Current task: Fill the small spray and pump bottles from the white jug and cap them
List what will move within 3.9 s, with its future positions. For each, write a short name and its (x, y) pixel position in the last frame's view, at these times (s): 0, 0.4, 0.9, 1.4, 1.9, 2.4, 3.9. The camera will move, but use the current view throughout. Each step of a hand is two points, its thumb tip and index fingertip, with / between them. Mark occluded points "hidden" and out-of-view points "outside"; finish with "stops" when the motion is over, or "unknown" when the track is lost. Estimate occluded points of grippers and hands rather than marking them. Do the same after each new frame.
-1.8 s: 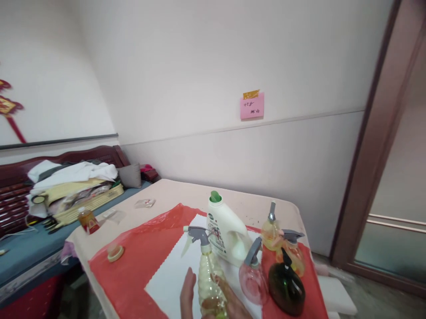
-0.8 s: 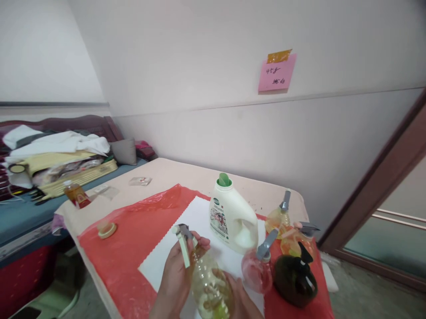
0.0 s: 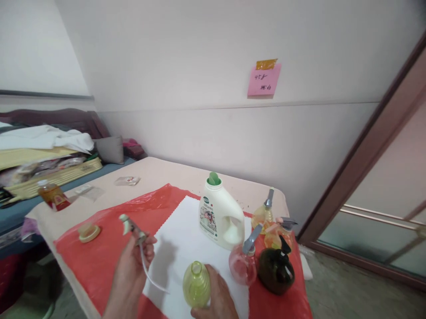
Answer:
grey and pale green spray head with tube: (134, 229) (145, 228) (141, 229) (140, 228) (143, 227) (144, 227) (149, 225)
white jug with green spout: (220, 213) (220, 213) (214, 212) (195, 189) outside outside (241, 309)
left hand: (139, 230)/(146, 234) (153, 231)/(159, 234) (148, 232)/(152, 236) (146, 232)/(151, 236) (151, 231)/(156, 236) (152, 232)/(156, 238) (157, 232)/(160, 238)
right hand: (202, 314)/(201, 265) (219, 284)/(227, 250) (228, 212)/(233, 207) (210, 187)/(217, 187) (274, 245)/(280, 239) outside/(263, 280) (266, 311)/(257, 306)

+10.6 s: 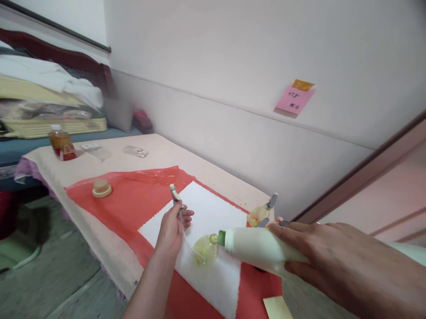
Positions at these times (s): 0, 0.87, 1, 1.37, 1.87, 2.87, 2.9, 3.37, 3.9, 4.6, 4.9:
white jug with green spout: hidden hidden hidden (283, 245) (285, 241) (289, 243) (289, 243) (292, 251) (248, 166) (220, 194) (220, 194)
left hand: (181, 201)/(185, 207) (180, 201)/(184, 206) (180, 201)/(184, 206) (180, 201)/(184, 206) (179, 200)/(183, 206) (179, 200)/(182, 206) (179, 200)/(182, 206) (179, 200)/(182, 206) (179, 200)/(183, 206) (178, 196)/(183, 202) (182, 196)/(183, 198)

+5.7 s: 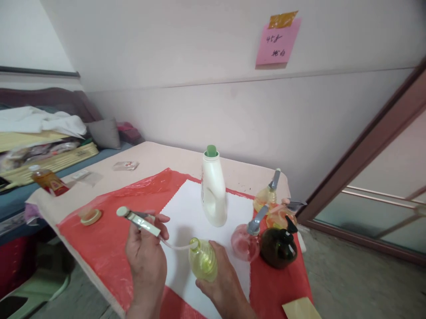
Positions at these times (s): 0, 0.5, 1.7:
grey and pale green spray head with tube: (140, 222) (181, 218) (177, 220)
left hand: (154, 216)/(153, 218) (185, 217)/(185, 215) (184, 216)/(187, 217)
right hand: (206, 280)/(208, 242) (209, 275)/(214, 237) unknown

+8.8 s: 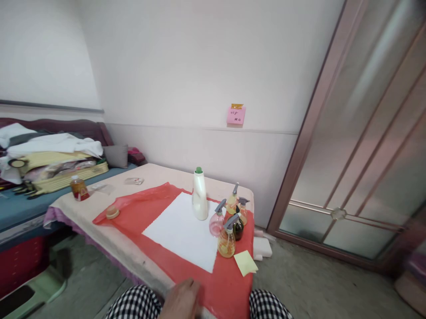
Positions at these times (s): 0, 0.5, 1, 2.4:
grey and pale green spray head with tube: (231, 222) (231, 222) (241, 224) (239, 225)
left hand: (191, 300)/(199, 296) (201, 270)/(207, 267) (202, 268)/(206, 270) (198, 268)/(207, 268)

